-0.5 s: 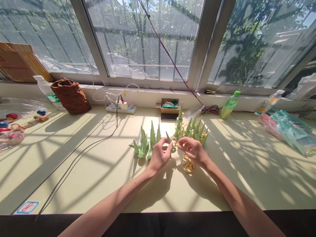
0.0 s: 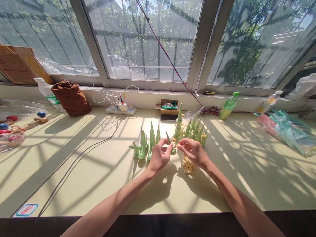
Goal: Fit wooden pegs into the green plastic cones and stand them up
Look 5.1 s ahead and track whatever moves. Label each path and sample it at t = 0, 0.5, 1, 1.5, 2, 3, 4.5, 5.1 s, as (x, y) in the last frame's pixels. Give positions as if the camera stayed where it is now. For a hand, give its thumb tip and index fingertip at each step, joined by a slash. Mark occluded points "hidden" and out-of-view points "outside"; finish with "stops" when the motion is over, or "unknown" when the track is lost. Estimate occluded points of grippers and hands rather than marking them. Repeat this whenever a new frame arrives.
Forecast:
right hand: (178, 146)/(180, 148) (178, 145)/(181, 151) (178, 146)/(179, 152) (178, 146)/(179, 149) (179, 145)/(182, 152) (177, 147)/(178, 148) (177, 146)/(178, 147) (178, 145)/(186, 154)

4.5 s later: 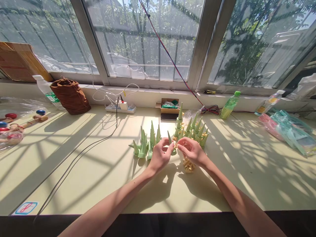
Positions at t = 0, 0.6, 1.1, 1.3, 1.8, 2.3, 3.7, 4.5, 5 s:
right hand: (178, 146)/(178, 147) (178, 144)/(186, 153) (177, 146)/(178, 148) (177, 146)/(179, 149) (178, 145)/(184, 153) (177, 147)/(179, 151) (178, 145)/(185, 153) stops

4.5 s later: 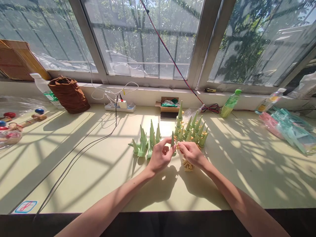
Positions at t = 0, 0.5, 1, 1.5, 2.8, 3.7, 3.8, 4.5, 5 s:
green plastic cone: (173, 144) (174, 144) (174, 145) (173, 145) (175, 148) (181, 122) (183, 122) (181, 127) (181, 128)
left hand: (177, 147)/(178, 142) (176, 148)/(178, 142) (176, 148)/(180, 143) (175, 149)/(178, 145) (175, 152)/(177, 152) (181, 126)/(180, 126) (184, 122)/(184, 123) (181, 129)/(183, 129) (182, 129)/(182, 129)
right hand: (178, 142)/(184, 154) (178, 142)/(185, 153) (178, 141)/(186, 152) (178, 141)/(186, 151) (177, 145)/(178, 148) (173, 149)/(179, 156) (172, 150)/(178, 157) (173, 153)/(179, 159) (174, 155)/(181, 160)

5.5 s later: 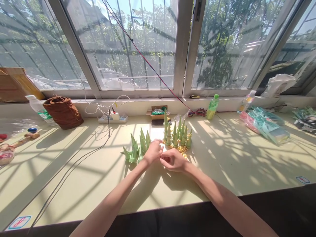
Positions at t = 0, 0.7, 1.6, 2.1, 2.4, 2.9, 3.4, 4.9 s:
left hand: (162, 146)/(163, 144) (165, 147)/(167, 142) (171, 152)/(172, 153) (171, 154)/(172, 154) (172, 153)/(173, 152) (173, 154)/(172, 154) (168, 145)/(165, 137) (173, 142)/(167, 134)
right hand: (162, 161)/(167, 164) (196, 131)/(192, 132) unknown

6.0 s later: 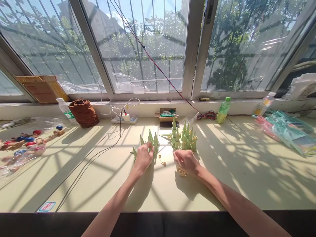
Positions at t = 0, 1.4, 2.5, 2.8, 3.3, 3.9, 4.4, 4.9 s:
green plastic cone: (150, 144) (155, 146) (170, 154) (170, 155) (168, 155) (167, 155) (171, 160) (166, 154)
left hand: (154, 146)/(154, 149) (156, 143)/(154, 146) (171, 155)/(172, 155) (172, 156)/(173, 156) (170, 155)/(171, 154) (169, 151)/(166, 153) (174, 157)/(170, 160) (169, 150)/(167, 153)
right hand: (175, 155)/(180, 162) (166, 162)/(166, 162) (181, 155)/(179, 152) (182, 155)/(180, 153) (181, 155)/(179, 153) (181, 152)/(179, 153) (180, 151)/(177, 151) (179, 152)/(175, 153)

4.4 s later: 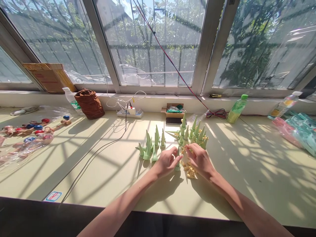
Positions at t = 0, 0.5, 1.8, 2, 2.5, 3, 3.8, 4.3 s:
green plastic cone: (178, 159) (173, 152) (173, 149) (173, 149) (172, 152) (173, 149) (175, 150) (174, 151)
small wooden peg: (185, 149) (182, 151) (181, 152) stops
left hand: (181, 156)/(177, 159) (176, 148)/(174, 151) (173, 142)/(173, 143) (173, 142)/(174, 140) (175, 142)/(168, 148) (174, 143)/(173, 144) (178, 147)/(176, 149) (179, 150)/(176, 151)

